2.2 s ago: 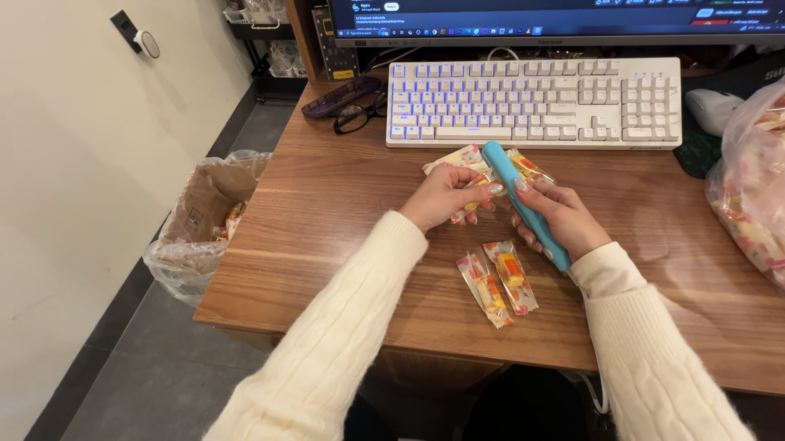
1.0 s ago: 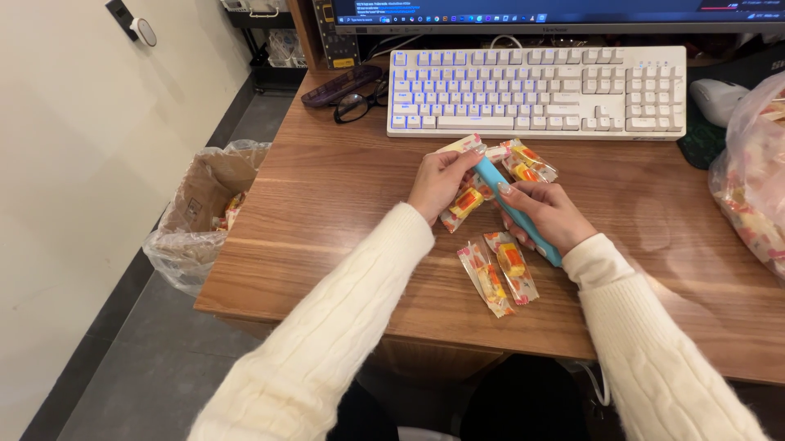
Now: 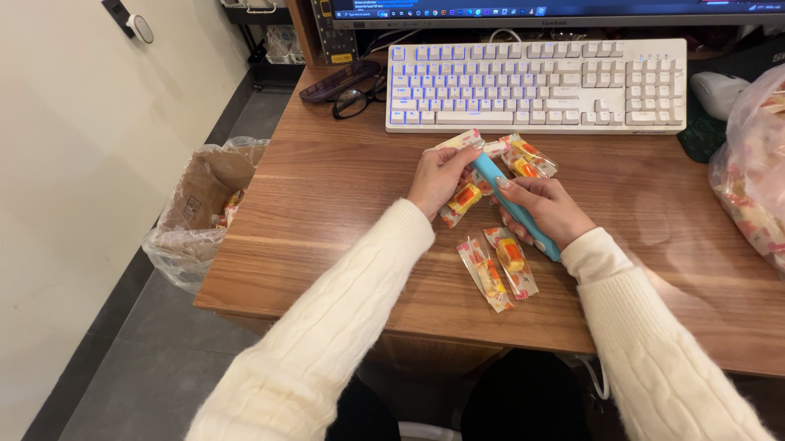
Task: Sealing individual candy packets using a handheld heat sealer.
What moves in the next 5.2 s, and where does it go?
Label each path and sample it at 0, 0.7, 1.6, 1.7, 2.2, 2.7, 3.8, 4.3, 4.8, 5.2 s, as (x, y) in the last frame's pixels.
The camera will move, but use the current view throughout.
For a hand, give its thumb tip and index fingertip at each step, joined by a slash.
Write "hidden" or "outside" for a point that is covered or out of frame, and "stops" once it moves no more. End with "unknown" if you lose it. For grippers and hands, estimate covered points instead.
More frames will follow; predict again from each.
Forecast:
light blue handheld heat sealer: (515, 205) (515, 205) (549, 171) (561, 168) (558, 169) (538, 175) (513, 198) (514, 197) (555, 165) (551, 173)
floral candy packet: (464, 198) (463, 198) (486, 180) (487, 180) (215, 163) (311, 159) (465, 185) (465, 184) (469, 174) (454, 173)
left hand: (484, 149)/(477, 168) (482, 148)/(477, 169) (494, 180)/(489, 182) (493, 181)/(488, 182) (230, 157)/(228, 163) (312, 159)/(316, 156) (475, 183)/(472, 185) (476, 182)/(474, 183) (474, 180)/(471, 171) (463, 183)/(453, 177)
right hand: (497, 186)/(497, 207) (497, 185)/(495, 207) (550, 146)/(529, 172) (565, 142)/(535, 169) (568, 139)/(527, 169) (546, 146)/(513, 176) (500, 180)/(496, 202) (501, 180)/(497, 201) (576, 135)/(518, 166) (570, 138)/(516, 177)

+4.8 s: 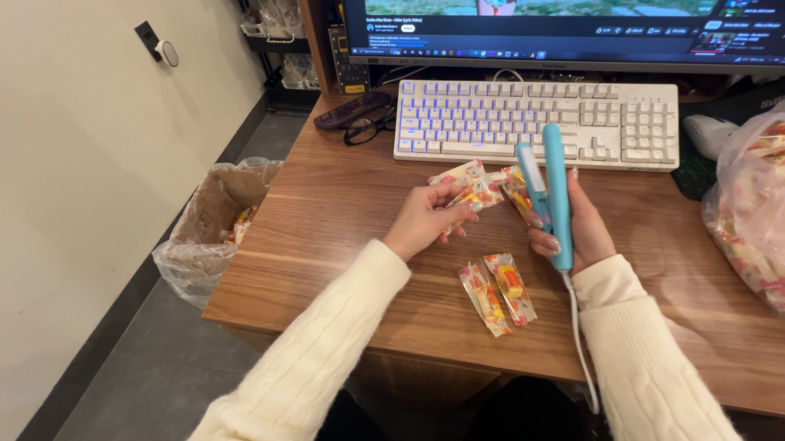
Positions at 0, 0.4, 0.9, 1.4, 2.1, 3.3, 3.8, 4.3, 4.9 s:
light blue handheld heat sealer: (553, 197) (550, 204) (539, 199) (567, 199) (564, 200) (560, 189) (556, 190) (515, 216) (511, 221)
floral candy packet: (471, 202) (457, 201) (483, 223) (288, 167) hidden hidden hidden hidden hidden
floral candy packet: (456, 174) (456, 174) (456, 174) (456, 174) (466, 172) (497, 226) (494, 221) (482, 196) (480, 202)
left hand: (476, 208)/(474, 200) (466, 210)/(456, 204) (492, 233)/(483, 227) (300, 175)/(291, 172) (452, 184)/(465, 165) (509, 207)/(508, 215) (504, 204)/(506, 208) (481, 186)/(479, 193) (472, 182)/(472, 189)
right hand: (572, 170)/(518, 196) (568, 173)/(516, 207) (499, 223)/(510, 203) (534, 194)/(533, 199) (545, 187)/(530, 199) (514, 206)/(533, 186) (512, 215)/(527, 190) (514, 199)/(501, 230) (505, 205)/(497, 224)

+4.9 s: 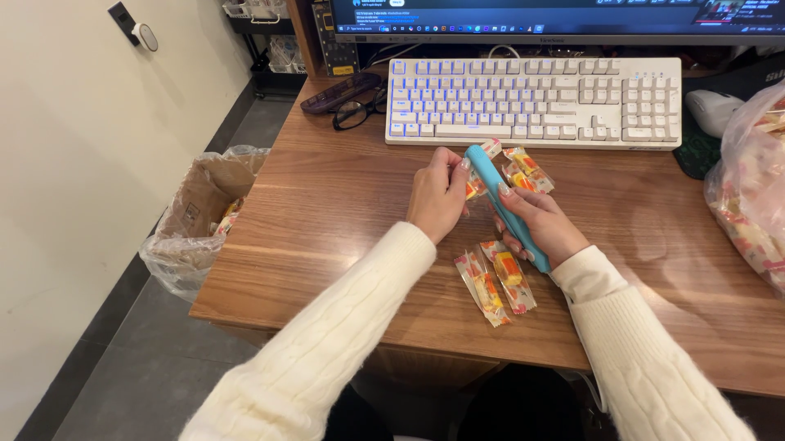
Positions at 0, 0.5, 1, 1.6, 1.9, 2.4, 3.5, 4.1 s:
floral candy packet: (473, 186) (463, 203) (459, 204) (458, 204) (459, 204) (459, 204) (459, 205) (467, 194)
left hand: (465, 165)/(465, 173) (478, 156)/(475, 180) (479, 161)/(474, 178) (476, 161)/(471, 178) (475, 162)/(471, 181) (475, 162)/(471, 181) (477, 162)/(472, 180) (478, 195)/(477, 192)

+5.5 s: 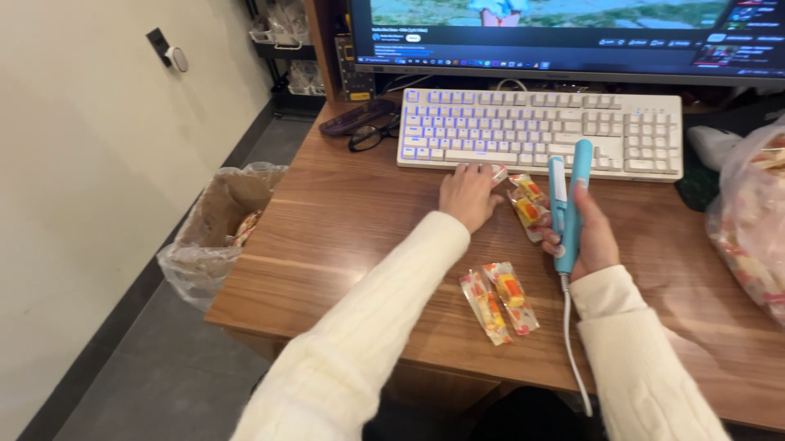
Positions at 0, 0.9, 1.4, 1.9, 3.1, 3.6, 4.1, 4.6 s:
light blue handheld heat sealer: (570, 206) (551, 201) (555, 201) (515, 229) (509, 239) stops
floral candy packet: (488, 175) (489, 237) (490, 226) (480, 213) (463, 235) stops
left hand: (500, 199)/(488, 176) (508, 227)/(498, 230) (497, 210)/(496, 211) (479, 202)/(480, 205) (487, 194)/(482, 206) stops
right hand: (573, 186)/(544, 205) (513, 224)/(530, 202) (516, 226)/(532, 202) (512, 212)/(503, 237) (500, 226)/(497, 242) stops

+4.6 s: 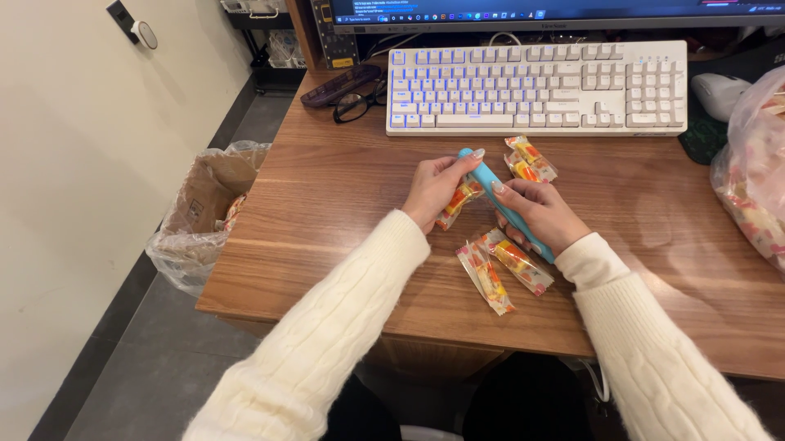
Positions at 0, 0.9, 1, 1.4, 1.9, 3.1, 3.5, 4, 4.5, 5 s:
light blue handheld heat sealer: (505, 203) (506, 203) (505, 203) (512, 199) (553, 173) (603, 166) (582, 169) (544, 155) (555, 152) (548, 157)
floral candy packet: (457, 202) (457, 202) (457, 202) (465, 191) (443, 249) hidden hidden hidden hidden hidden
floral candy packet: (521, 169) (521, 169) (521, 169) (521, 169) (521, 169) (534, 184) (510, 183) (488, 187) (496, 196) (487, 196)
left hand: (480, 155)/(475, 170) (480, 155)/(475, 169) (480, 156)/(475, 169) (483, 168)/(478, 177) (445, 186)/(429, 179) (547, 173)/(505, 168) (508, 192)/(494, 170) (509, 197)/(508, 179) (498, 171)/(502, 174) (489, 170)/(485, 182)
right hand: (495, 191)/(492, 206) (495, 191)/(492, 207) (496, 191)/(492, 207) (506, 182)/(499, 199) (559, 147)/(526, 174) (630, 142)/(576, 158) (536, 172)/(555, 169) (495, 166)/(517, 157) (512, 167)/(534, 148) (502, 171)/(523, 151)

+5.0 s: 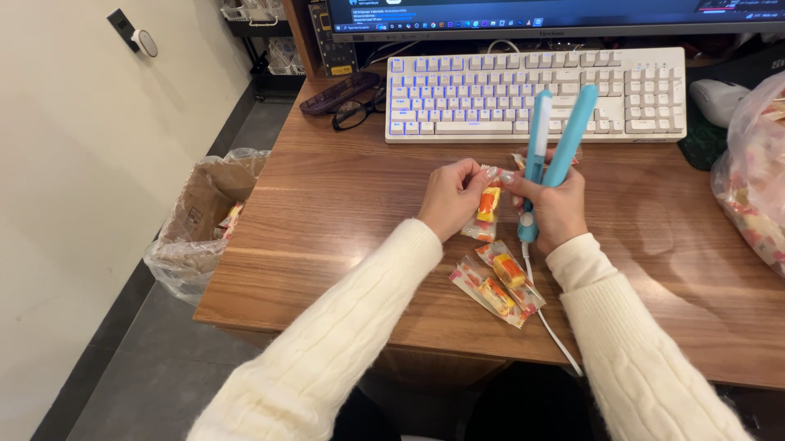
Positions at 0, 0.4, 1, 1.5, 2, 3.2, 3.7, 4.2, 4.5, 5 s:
light blue handheld heat sealer: (548, 163) (554, 163) (555, 164) (520, 187) (509, 197) (502, 206) stops
floral candy packet: (487, 203) (492, 210) (489, 198) (469, 176) (470, 188) (455, 200) stops
left hand: (488, 176)/(485, 188) (514, 188)/(510, 195) (501, 183)/(501, 185) (476, 173)/(472, 176) (482, 177)/(474, 180) (479, 157)/(475, 170) stops
right hand: (501, 177)/(522, 158) (511, 185)/(526, 155) (510, 177)/(531, 157) (517, 159)/(504, 193) (497, 180)/(497, 196) (488, 194)/(490, 205) stops

